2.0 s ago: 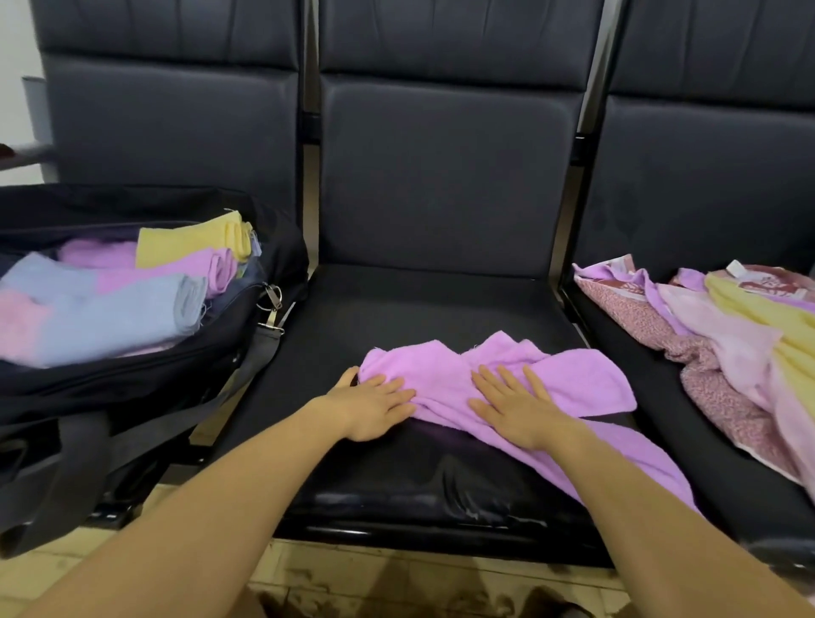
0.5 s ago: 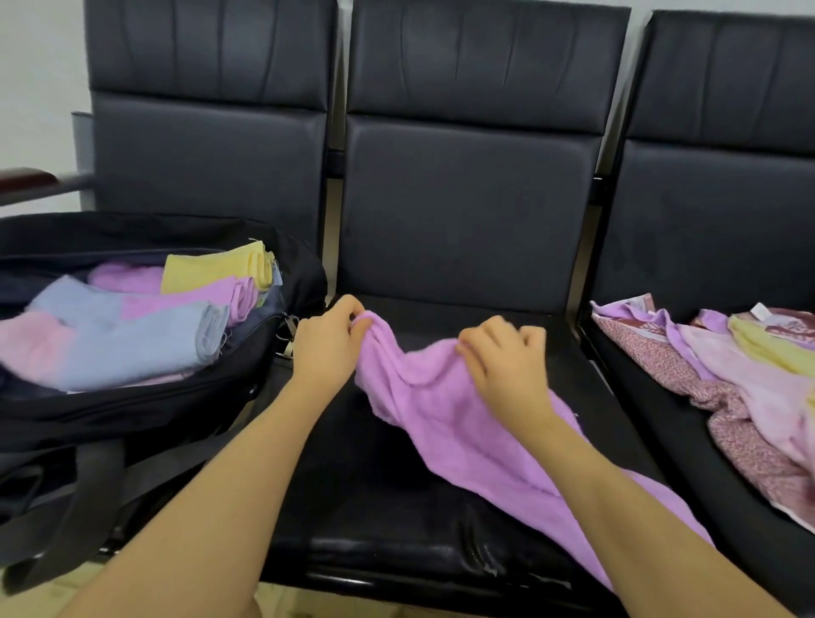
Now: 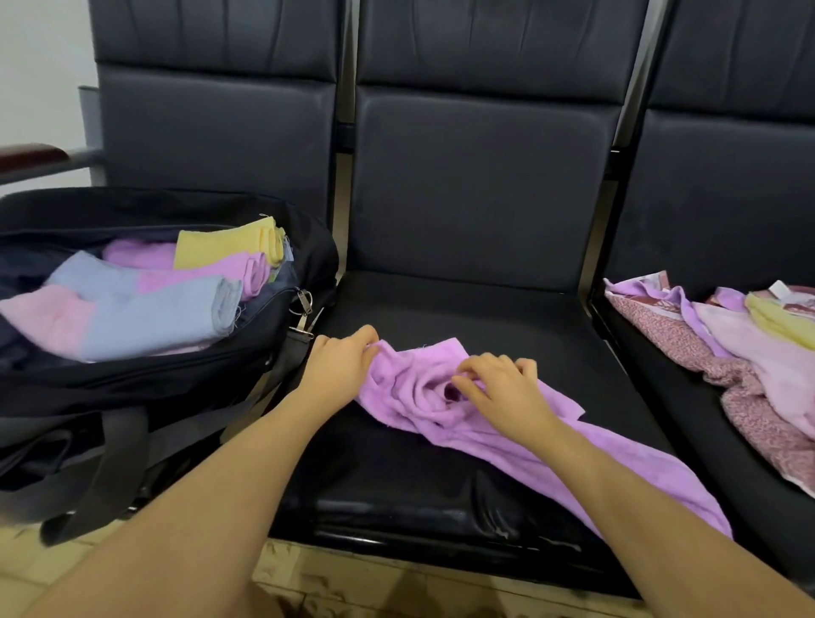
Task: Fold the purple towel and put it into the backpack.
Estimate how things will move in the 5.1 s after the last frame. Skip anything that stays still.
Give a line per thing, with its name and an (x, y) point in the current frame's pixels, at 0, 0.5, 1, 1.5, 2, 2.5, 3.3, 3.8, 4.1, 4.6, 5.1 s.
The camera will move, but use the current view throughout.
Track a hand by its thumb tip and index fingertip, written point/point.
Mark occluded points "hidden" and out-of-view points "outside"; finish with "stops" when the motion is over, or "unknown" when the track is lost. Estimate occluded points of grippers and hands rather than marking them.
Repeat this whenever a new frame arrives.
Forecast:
purple towel: (490, 427) (502, 428) (503, 419) (503, 428) (501, 444) (515, 418) (512, 319) (546, 264) (525, 285) (513, 313) (518, 267)
left hand: (373, 341)/(370, 349) (378, 373)/(373, 383) (368, 289)/(374, 291) (378, 295)/(381, 257) (380, 333)/(400, 336) (388, 262)/(390, 259) outside outside outside (326, 88)/(353, 69) (329, 4)/(321, 31)
right hand: (453, 371)/(458, 383) (446, 379)/(442, 397) (527, 283)/(510, 285) (538, 286)/(530, 287) (487, 442)/(489, 428) (548, 294)/(539, 291) outside outside outside (808, 128)/(765, 106) outside

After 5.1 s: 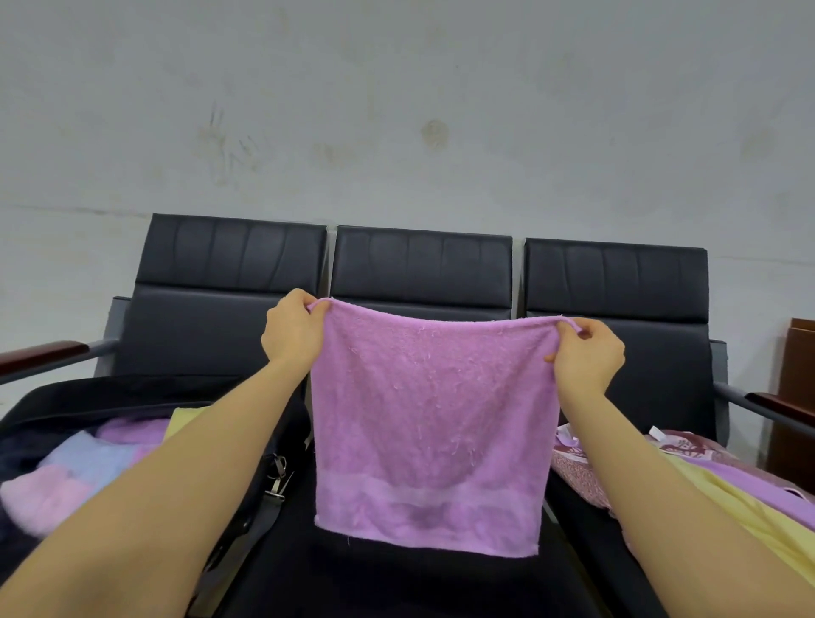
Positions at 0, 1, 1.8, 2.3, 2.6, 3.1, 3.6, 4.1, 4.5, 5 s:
purple towel: (433, 431) (431, 455) (429, 473) (427, 514) (431, 508) (430, 526) (419, 554) (394, 547) (370, 546) (428, 552)
left hand: (321, 297)/(316, 306) (349, 350)/(349, 353) (326, 418)/(328, 422) (338, 454)/(338, 460) (351, 437)/(348, 441) (407, 516)/(396, 484) (348, 511)/(349, 480) (326, 490)/(332, 463) (354, 473)/(361, 459) (434, 482)/(432, 469)
right hand: (571, 322)/(562, 322) (526, 362)/(523, 365) (534, 420)/(531, 423) (518, 462)/(517, 468) (511, 452)/(510, 457) (462, 509)/(469, 481) (457, 540)/(452, 515) (409, 553)/(404, 524) (378, 544)/(377, 519) (468, 509)/(466, 498)

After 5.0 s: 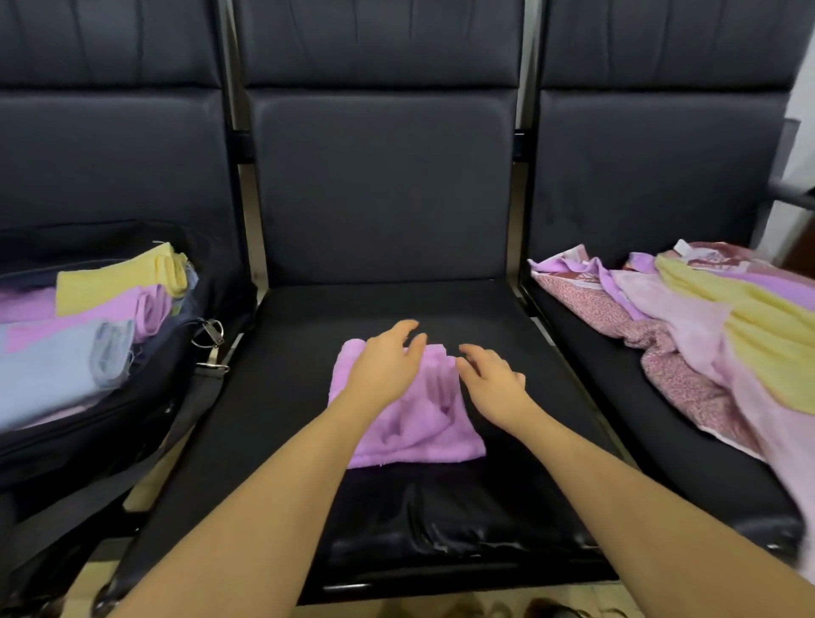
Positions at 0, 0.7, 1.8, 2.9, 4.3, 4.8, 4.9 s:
purple towel: (414, 410) (399, 391) (406, 386) (401, 378) (403, 370) (393, 359) (379, 345)
left hand: (417, 334)/(414, 318) (369, 385)/(363, 352) (410, 418)/(394, 372) (379, 443)/(371, 423) (360, 342)/(334, 343) (340, 330)/(322, 329) (321, 317)/(300, 314)
right hand: (462, 359)/(458, 345) (412, 391)/(417, 352) (422, 396)/(422, 365) (415, 414)/(416, 421) (428, 348)/(468, 352) (418, 342)/(435, 354) (403, 327)/(421, 340)

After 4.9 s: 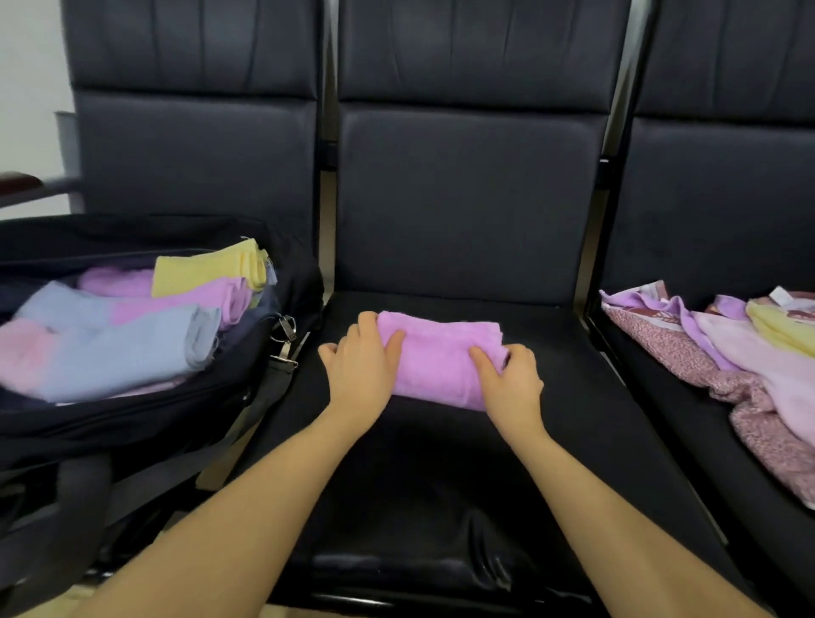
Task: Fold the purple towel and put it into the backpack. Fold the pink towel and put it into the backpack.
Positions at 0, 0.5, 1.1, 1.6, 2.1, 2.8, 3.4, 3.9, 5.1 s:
purple towel: (441, 361) (233, 311) (130, 267) (137, 262) (128, 272) (135, 275) (121, 267) stops
light pink towel: (770, 363) (770, 363) (770, 363) (770, 363) (770, 363) (770, 363) (770, 363) (770, 363) outside
left hand: (394, 327)/(373, 321) (153, 278)/(122, 278) (68, 257)/(41, 256) (76, 238)/(58, 247) (69, 260)/(74, 244) (116, 270)/(100, 245) (147, 252)/(154, 226) (536, 333)/(541, 301) outside
right hand: (474, 346)/(490, 363) (253, 279)/(288, 289) (136, 241)/(161, 235) (147, 239)/(169, 237) (131, 274)/(149, 276) (142, 283)/(149, 264) (200, 266)/(194, 237) (590, 353)/(588, 330) outside

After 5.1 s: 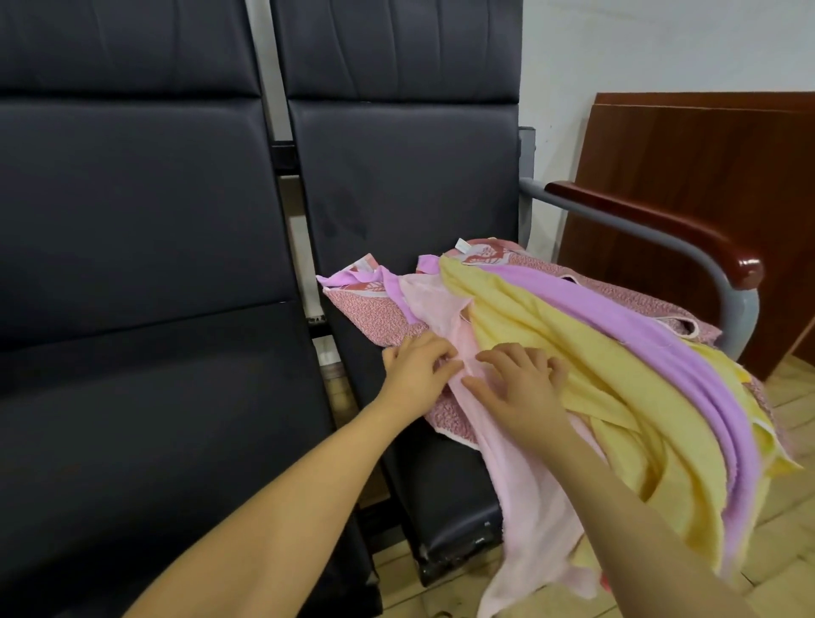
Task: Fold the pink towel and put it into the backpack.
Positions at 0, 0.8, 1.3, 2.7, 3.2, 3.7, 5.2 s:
light pink towel: (509, 440) (280, 488) (133, 512) (105, 478) outside outside outside
left hand: (459, 355)/(457, 356) (127, 356)/(139, 376) outside/(3, 414) (61, 437)/(75, 447) outside outside outside
right hand: (467, 376)/(473, 363) (223, 380)/(220, 372) (106, 448)/(119, 427) (197, 419)/(197, 429) (37, 326)/(14, 330) (58, 370)/(69, 367) (34, 368)/(19, 380)

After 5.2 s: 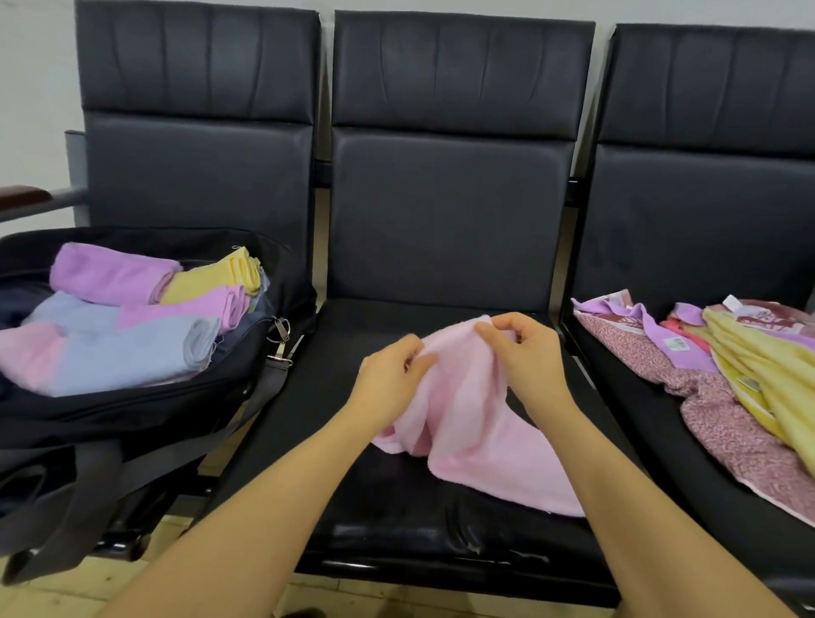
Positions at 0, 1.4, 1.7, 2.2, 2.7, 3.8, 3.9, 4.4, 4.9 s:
light pink towel: (469, 414) (464, 290) (462, 331) (455, 332) (454, 326) (445, 370) (447, 373) (446, 377) (442, 383)
left hand: (430, 353)/(422, 367) (310, 98)/(313, 60) (310, 154)/(323, 126) (314, 174)/(313, 140) (291, 146)/(296, 156) (303, 210)/(298, 224) (308, 221)/(304, 229) (311, 232)/(318, 233) (309, 259)/(315, 262)
right hand: (479, 321)/(477, 326) (678, 137)/(719, 52) (689, 171)/(682, 150) (662, 200)/(673, 161) (692, 171)/(670, 171) (625, 252)/(609, 246) (612, 261)/(607, 246) (598, 278)/(587, 277) (575, 310)/(565, 303)

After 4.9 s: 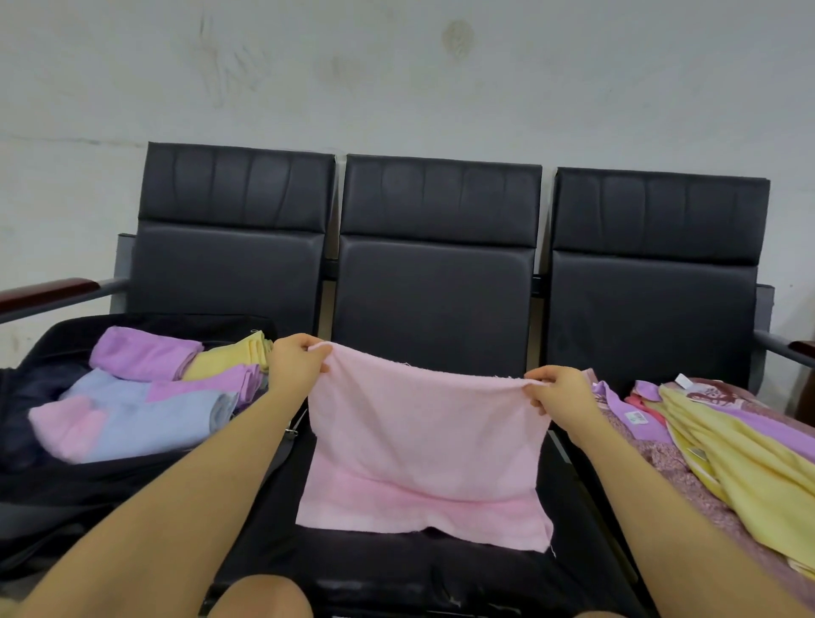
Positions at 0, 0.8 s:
light pink towel: (427, 449) (432, 379)
left hand: (322, 345)/(326, 347) (304, 235)/(308, 240)
right hand: (531, 386)/(524, 380) (587, 266)/(572, 258)

